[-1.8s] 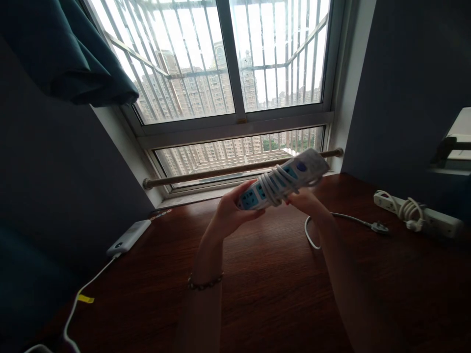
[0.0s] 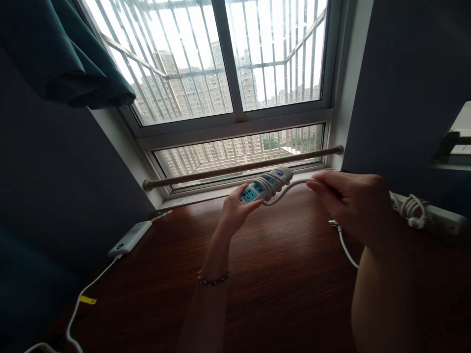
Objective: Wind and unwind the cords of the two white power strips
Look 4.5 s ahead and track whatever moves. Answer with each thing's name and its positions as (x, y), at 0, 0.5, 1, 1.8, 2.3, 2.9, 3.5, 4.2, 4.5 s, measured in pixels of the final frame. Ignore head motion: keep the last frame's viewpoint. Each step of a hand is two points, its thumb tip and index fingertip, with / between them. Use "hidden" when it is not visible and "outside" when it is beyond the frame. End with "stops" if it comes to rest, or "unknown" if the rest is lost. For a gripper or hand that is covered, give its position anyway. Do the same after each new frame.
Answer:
white power strip with blue sockets: (266, 185) (287, 248) (272, 186) (255, 186) (279, 214) (289, 189) (224, 174) (247, 172) (254, 176)
left hand: (263, 201)/(254, 187) (259, 257)/(274, 226) (251, 198)/(251, 189) (255, 197)/(244, 184) (269, 233)/(260, 209) (232, 198)/(242, 187) (221, 181)/(224, 186) (251, 188)/(231, 182) (253, 189)/(242, 180)
right hand: (310, 184)/(310, 189) (285, 185)/(286, 192) (267, 199)/(268, 208) (279, 196)/(280, 198) (279, 191)/(278, 189) unknown

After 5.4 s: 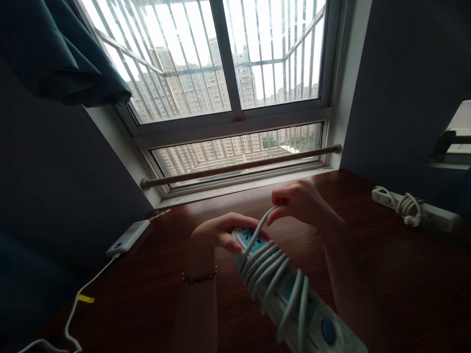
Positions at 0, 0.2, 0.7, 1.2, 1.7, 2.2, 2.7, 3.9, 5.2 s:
white power strip with blue sockets: (286, 294) (287, 231) (227, 169) (246, 171) (256, 167) (266, 173) (258, 165) (252, 157) (255, 167)
left hand: (244, 250)/(265, 238) (238, 198)/(257, 196) (215, 184)/(228, 180) (234, 179)/(242, 184) (240, 183)/(247, 183) (249, 183)/(257, 189) (242, 180)/(243, 181) (234, 186)/(226, 173) unknown
right hand: (265, 213)/(282, 208) (265, 198)/(275, 202) (274, 208)/(263, 194) (270, 181)/(266, 185) (259, 200)/(265, 204) (257, 211)/(268, 210) (258, 203)/(264, 204) (258, 204)/(259, 196) (250, 193)/(266, 190)

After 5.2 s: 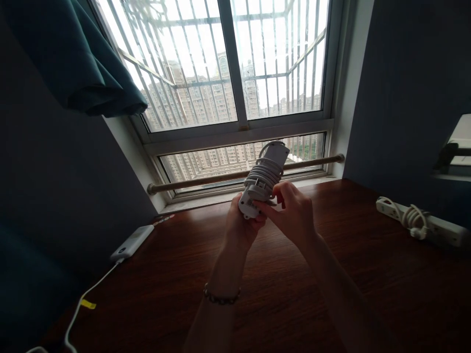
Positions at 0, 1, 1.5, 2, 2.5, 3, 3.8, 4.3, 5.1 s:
white power strip with blue sockets: (264, 176) (259, 169) (260, 170) (255, 172) (261, 174) (260, 175) (259, 172) (251, 169) (255, 170)
right hand: (259, 201)/(274, 199) (266, 196)/(276, 198) (270, 195)/(279, 181) (268, 202)/(280, 181) (270, 194)/(284, 176) (268, 197)/(282, 170) (270, 193)/(268, 191) (272, 196)/(267, 187) (277, 190)/(283, 179)

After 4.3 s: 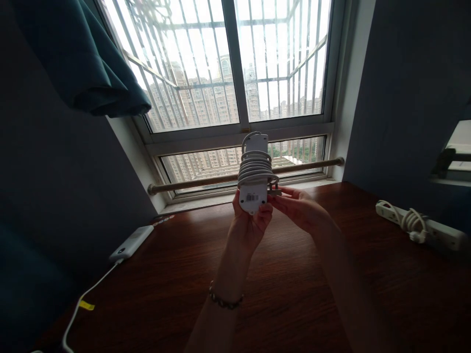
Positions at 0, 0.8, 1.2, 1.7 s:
white power strip with blue sockets: (255, 172) (259, 172) (264, 168) (261, 182)
left hand: (240, 191)/(262, 188) (244, 190)/(265, 191) (253, 191)/(262, 189) unknown
right hand: (275, 198)/(270, 189) (280, 193)/(286, 181) (282, 196)/(290, 188) (276, 199)/(285, 181)

